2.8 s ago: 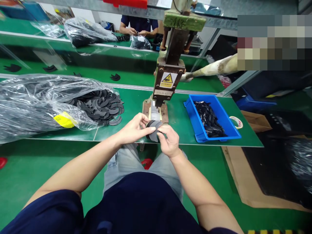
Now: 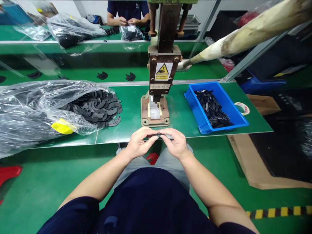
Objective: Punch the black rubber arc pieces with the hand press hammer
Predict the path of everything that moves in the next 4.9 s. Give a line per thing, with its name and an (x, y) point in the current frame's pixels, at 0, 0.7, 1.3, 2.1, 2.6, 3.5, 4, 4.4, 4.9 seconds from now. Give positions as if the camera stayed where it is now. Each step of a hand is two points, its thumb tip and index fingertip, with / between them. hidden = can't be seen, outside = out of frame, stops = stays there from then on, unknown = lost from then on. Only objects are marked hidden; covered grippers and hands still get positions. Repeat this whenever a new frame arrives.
tape-wrapped press lever: (239, 40) (239, 40) (223, 62) (191, 95) stops
black plastic strip: (159, 135) (150, 124) (154, 105) stops
black rubber arc piece: hidden hidden hidden hidden (116, 102) (146, 104) (151, 107) (153, 107) (154, 106)
left hand: (157, 138)/(160, 133) (154, 127)/(152, 123) (152, 108)/(154, 108) (116, 107)/(114, 103) (115, 104)/(116, 102) (149, 105)/(144, 107) (156, 105)/(152, 104) (157, 103)/(153, 104) (118, 109)/(123, 104)
right hand: (162, 137)/(160, 133) (173, 124)/(166, 118) (235, 48)/(225, 69) (184, 120)/(188, 124) stops

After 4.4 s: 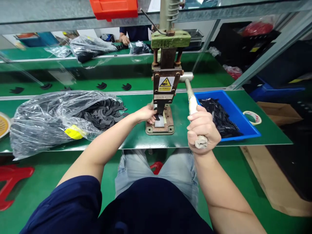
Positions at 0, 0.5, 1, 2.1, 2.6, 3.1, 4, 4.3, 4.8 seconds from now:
tape-wrapped press lever: (193, 105) (193, 105) (192, 105) (192, 104) (192, 104) (198, 99) (231, 59) stops
black plastic strip: (159, 114) (159, 114) (159, 114) (159, 114) (159, 114) (159, 114) (167, 134) (164, 134) (161, 137)
black rubber arc piece: (156, 115) (158, 115) (158, 115) (158, 115) (158, 115) (158, 115) (165, 134) (163, 134) (158, 136)
black rubber arc piece: hidden (127, 115) (134, 112) (150, 112) (150, 113) (150, 115) (148, 142) (149, 139) (154, 140)
left hand: (161, 112)/(157, 112) (124, 117)/(129, 112) (133, 114)/(135, 113) (155, 113)/(150, 114) (156, 113)/(150, 114) (156, 113)/(151, 115) (162, 134)/(154, 136) (162, 132)/(152, 133) (160, 133)/(152, 128)
right hand: (187, 130)/(191, 134) (186, 130)/(191, 133) (188, 129)/(191, 133) (188, 130)/(191, 134) (189, 129)/(192, 133) (199, 118)/(204, 114) (160, 137)/(161, 134) (162, 137)/(161, 133) (161, 140)/(160, 137)

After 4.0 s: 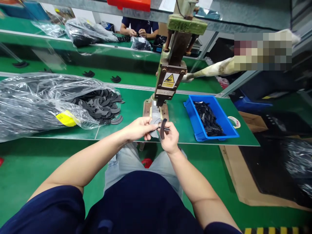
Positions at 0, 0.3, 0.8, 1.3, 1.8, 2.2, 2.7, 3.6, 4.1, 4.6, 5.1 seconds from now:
tape-wrapped press lever: (227, 66) (227, 66) (227, 66) (227, 66) (227, 66) (227, 66) (227, 66) (227, 66) (234, 66) (195, 101) (193, 102)
black plastic strip: (164, 128) (162, 127) (162, 129) (138, 104) (136, 76) stops
black rubber arc piece: (163, 128) (161, 127) (159, 128) (138, 106) (136, 76) stops
black rubber arc piece: (155, 128) (158, 126) (165, 127) (137, 104) (135, 76) stops
black plastic strip: hidden hidden hidden hidden hidden hidden (209, 123) (175, 131) (159, 108) stops
left hand: (162, 126)/(153, 128) (161, 125)/(151, 126) (159, 126)/(152, 121) (138, 101)/(134, 103) (141, 100)/(140, 100) (127, 132)/(125, 127) (132, 124)/(132, 119) (162, 138)/(165, 133) (151, 110)/(153, 110) (153, 111)/(156, 111) (126, 111)/(122, 105)
right hand: (158, 129)/(159, 127) (160, 130)/(159, 127) (159, 132)/(158, 130) (171, 140)/(169, 134) (201, 132)/(199, 128) (201, 129)/(201, 122) (209, 123)/(207, 122) (165, 138)/(166, 135) (274, 72)/(265, 31) (191, 124)/(194, 130) (185, 126)/(188, 130)

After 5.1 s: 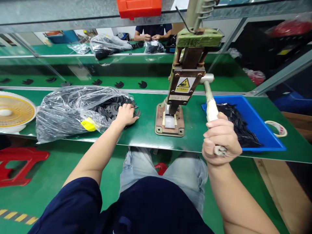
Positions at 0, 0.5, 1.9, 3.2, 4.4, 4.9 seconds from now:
black rubber arc piece: (136, 113) (145, 110) (169, 116) stops
black rubber arc piece: hidden hidden (127, 122) (135, 121) (161, 116) (162, 113)
left hand: (139, 117)/(135, 111) (147, 114)/(143, 115) (162, 119)/(162, 119) (132, 125)/(134, 125) (164, 116)/(160, 117) (166, 114)/(161, 115)

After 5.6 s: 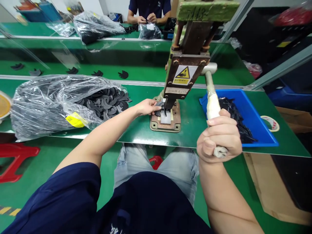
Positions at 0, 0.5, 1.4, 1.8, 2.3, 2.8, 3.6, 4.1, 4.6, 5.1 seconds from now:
tape-wrapped press lever: (214, 105) (228, 99) (294, 46) stops
black plastic strip: (166, 110) (166, 110) (174, 135) (170, 135) (168, 140) (145, 96) (143, 73) stops
black rubber arc piece: (165, 110) (165, 110) (172, 136) (167, 137) (164, 140) (145, 97) (144, 73) stops
black rubber arc piece: (159, 108) (157, 111) (157, 148) (158, 146) (165, 149) (143, 96) (143, 73) stops
black plastic strip: hidden hidden hidden hidden hidden hidden hidden (236, 119) (173, 150) (162, 128)
left hand: (163, 109)/(156, 110) (164, 109)/(159, 111) (172, 134)/(161, 135) (169, 133)/(158, 133) (167, 135)/(159, 129) (146, 92)/(143, 94) (149, 120)/(146, 119) (147, 118)/(143, 119) (169, 154)/(172, 146) (166, 135)/(164, 126)
right hand: (207, 139)/(207, 142) (234, 137)/(242, 121) (166, 136)/(168, 131) (167, 137)/(167, 133) (166, 139)/(165, 136) (182, 149)/(179, 142) unknown

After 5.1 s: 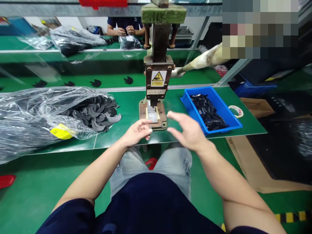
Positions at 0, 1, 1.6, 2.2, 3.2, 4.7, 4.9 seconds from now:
tape-wrapped press lever: (214, 56) (185, 98) stops
black plastic strip: (149, 126) (152, 110) stops
black rubber arc piece: hidden (114, 117) (120, 118) (136, 112) (149, 110) stops
left hand: (153, 131)/(151, 124) (142, 114)/(144, 111) (119, 121)/(120, 119) (137, 114)/(135, 115) (154, 109)/(150, 108) (135, 113)/(133, 114) (137, 111)/(134, 112)
right hand: (170, 130)/(169, 114) (180, 125)/(183, 129) stops

